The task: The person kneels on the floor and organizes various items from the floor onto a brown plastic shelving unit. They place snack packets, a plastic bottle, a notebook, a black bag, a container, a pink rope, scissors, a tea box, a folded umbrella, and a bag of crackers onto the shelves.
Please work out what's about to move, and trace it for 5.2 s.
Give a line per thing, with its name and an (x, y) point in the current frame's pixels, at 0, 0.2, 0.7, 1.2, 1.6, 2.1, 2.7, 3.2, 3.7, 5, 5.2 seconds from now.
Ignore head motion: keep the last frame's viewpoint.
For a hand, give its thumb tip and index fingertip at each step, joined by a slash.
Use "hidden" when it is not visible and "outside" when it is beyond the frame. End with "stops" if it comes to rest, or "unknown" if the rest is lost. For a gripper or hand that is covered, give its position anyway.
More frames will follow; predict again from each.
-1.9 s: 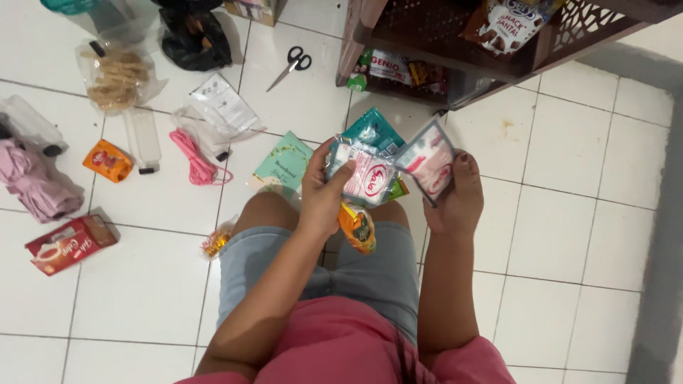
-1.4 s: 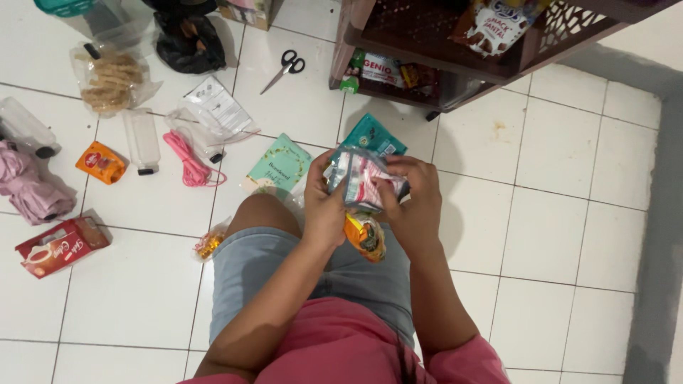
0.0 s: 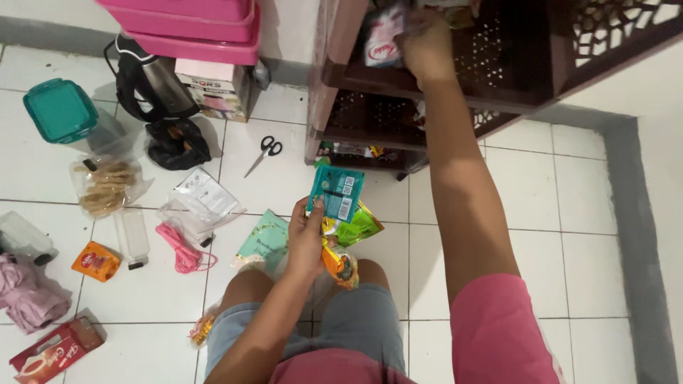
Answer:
white and red Sasa sachet: (384, 37) (375, 40) (370, 48) stops
teal sachet: (336, 192) (328, 187) (340, 186) (419, 34) (417, 50) stops
green and yellow sachet: (357, 224) (351, 223) (353, 221) (340, 216) (341, 209) (409, 161) hidden hidden hidden hidden hidden
crumpled yellow-orange packet: (340, 263) (334, 261) (338, 260) (334, 273) (336, 265) (343, 254) (341, 251) (382, 240) hidden hidden hidden
left hand: (319, 202)/(321, 198) (314, 201)/(316, 198) (337, 209)/(323, 194) (325, 213)/(316, 204) (323, 206)/(313, 192) (325, 210)/(320, 205) (318, 201)/(319, 193) (325, 193)/(339, 165) (325, 198)/(333, 179) (240, 297)/(238, 286) (223, 315)/(223, 309)
right hand: (401, 35)/(410, 21) (382, 43)/(390, 32) (367, 178)/(367, 157) (428, 50)/(421, 44) (404, 94)/(398, 103) (455, 181)/(445, 181) (492, 31)/(491, 16) (426, 232)/(405, 219) unknown

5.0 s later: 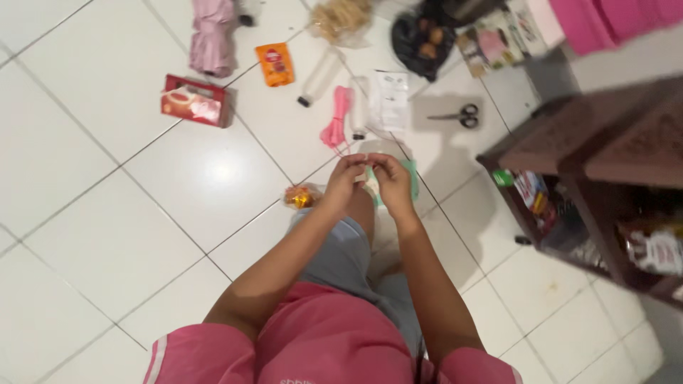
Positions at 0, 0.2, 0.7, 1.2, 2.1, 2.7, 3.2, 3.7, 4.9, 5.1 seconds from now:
orange sauce pouch: (275, 64) (275, 64) (260, 69) (382, 112) outside outside hidden hidden hidden hidden
clear bottle with black cap: (321, 76) (321, 76) (321, 76) (321, 76) (321, 76) (321, 76) (321, 76) (321, 76) (302, 1) outside
clear bottle with black cap: (246, 11) (246, 11) (246, 11) (246, 11) (246, 11) (246, 11) (246, 11) (246, 11) (269, 3) (260, 9)
left hand: (358, 166)/(360, 157) (315, 161)/(314, 156) (274, 87)/(258, 94) (366, 141)/(354, 129) (538, 223)/(554, 210) (532, 226)/(544, 217) (432, 175)/(438, 167) (349, 130)/(332, 117) (295, 47)/(280, 26) (290, 46)/(274, 27)
right hand: (377, 168)/(372, 155) (351, 174)/(345, 164) (354, 179)/(351, 172) (402, 138)/(394, 129) outside outside (449, 155)/(441, 149) (386, 142)/(383, 137) (360, 141)/(358, 143) (356, 141)/(354, 143)

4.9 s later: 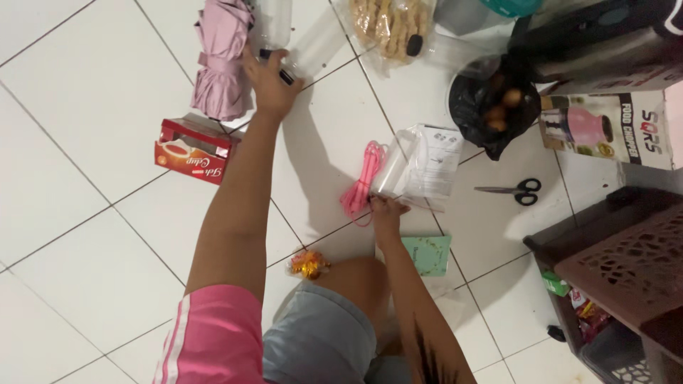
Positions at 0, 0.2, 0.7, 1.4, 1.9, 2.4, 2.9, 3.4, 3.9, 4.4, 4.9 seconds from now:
clear bottle with black cap: (315, 48) (303, 40) (360, 132) (364, 157) (485, 239) (482, 259) (482, 255) (473, 246) (520, 271) (555, 260) hidden
clear bottle with black cap: (274, 21) (263, 25) (323, 113) (351, 157) (468, 243) (469, 251) (464, 251) (453, 239) (517, 252) (536, 252) (546, 239)
clear bottle with black cap: (393, 165) (388, 160) (416, 137) (409, 114) (495, 260) (557, 262) (540, 284) (547, 266) (552, 253) stops
clear bottle with black cap: (454, 51) (454, 51) (454, 51) (463, 119) (575, 308) (623, 308) (610, 330) (581, 293) (562, 269) stops
left hand: (304, 82)/(287, 54) (298, 77)/(279, 51) (346, 174)/(330, 155) (367, 204)/(347, 181) (453, 284)/(443, 264) (456, 290)/(447, 274) (453, 290)/(441, 275) (445, 282)/(436, 264) (495, 293)/(484, 274) (518, 294)/(517, 273) (516, 277)/(532, 258)
right hand: (374, 196)/(371, 196) (370, 197)/(367, 196) (392, 160)/(396, 155) (401, 166)/(410, 156) (471, 289)/(482, 288) (543, 278)/(552, 281) (530, 322)/(541, 322) (558, 255)/(571, 262) (545, 277)/(549, 275) (549, 265)/(556, 261) (539, 258)/(535, 247)

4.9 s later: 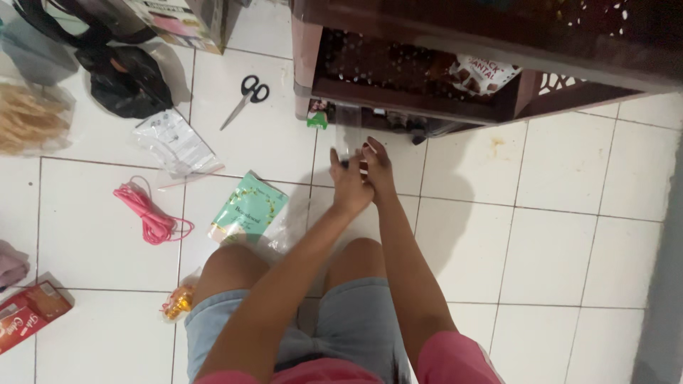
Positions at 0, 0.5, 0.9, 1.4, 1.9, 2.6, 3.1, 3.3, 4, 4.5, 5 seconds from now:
mint green floral packet: (249, 209) (249, 209) (249, 209) (245, 220) (216, 241) hidden hidden outside hidden hidden hidden
left hand: (369, 182)/(362, 155) (351, 176)/(348, 153) (294, 232)/(290, 218) (222, 239)/(211, 227) (195, 251)/(190, 232) outside (440, 327)/(458, 311) (457, 316)/(475, 301) (437, 327)/(453, 311) (229, 311)/(231, 288) (216, 275)/(217, 264)
right hand: (370, 149)/(369, 139) (358, 145)/(359, 130) (312, 197)/(312, 184) (267, 218)/(286, 200) (281, 224)/(279, 217) unknown

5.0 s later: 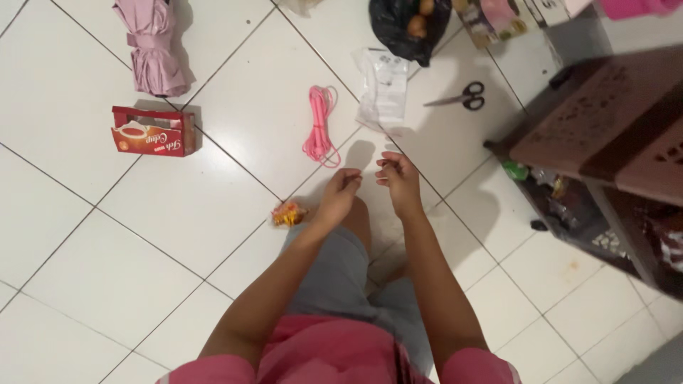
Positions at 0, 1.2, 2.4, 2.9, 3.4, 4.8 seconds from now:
bowl with black bag of eggs: (410, 26) (378, 91) hidden outside outside hidden
left hand: (355, 179)/(356, 172) (337, 134)/(332, 116) unknown
right hand: (388, 163)/(385, 153) (392, 123)/(394, 109) outside outside outside outside

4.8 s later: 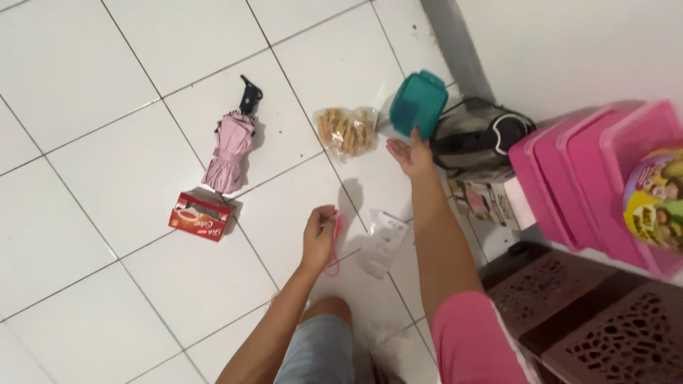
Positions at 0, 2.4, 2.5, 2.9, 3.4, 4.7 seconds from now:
clear container with teal lid: (411, 107) outside outside outside outside hidden
left hand: (332, 217)/(334, 208) outside outside outside outside (421, 287)/(403, 297)

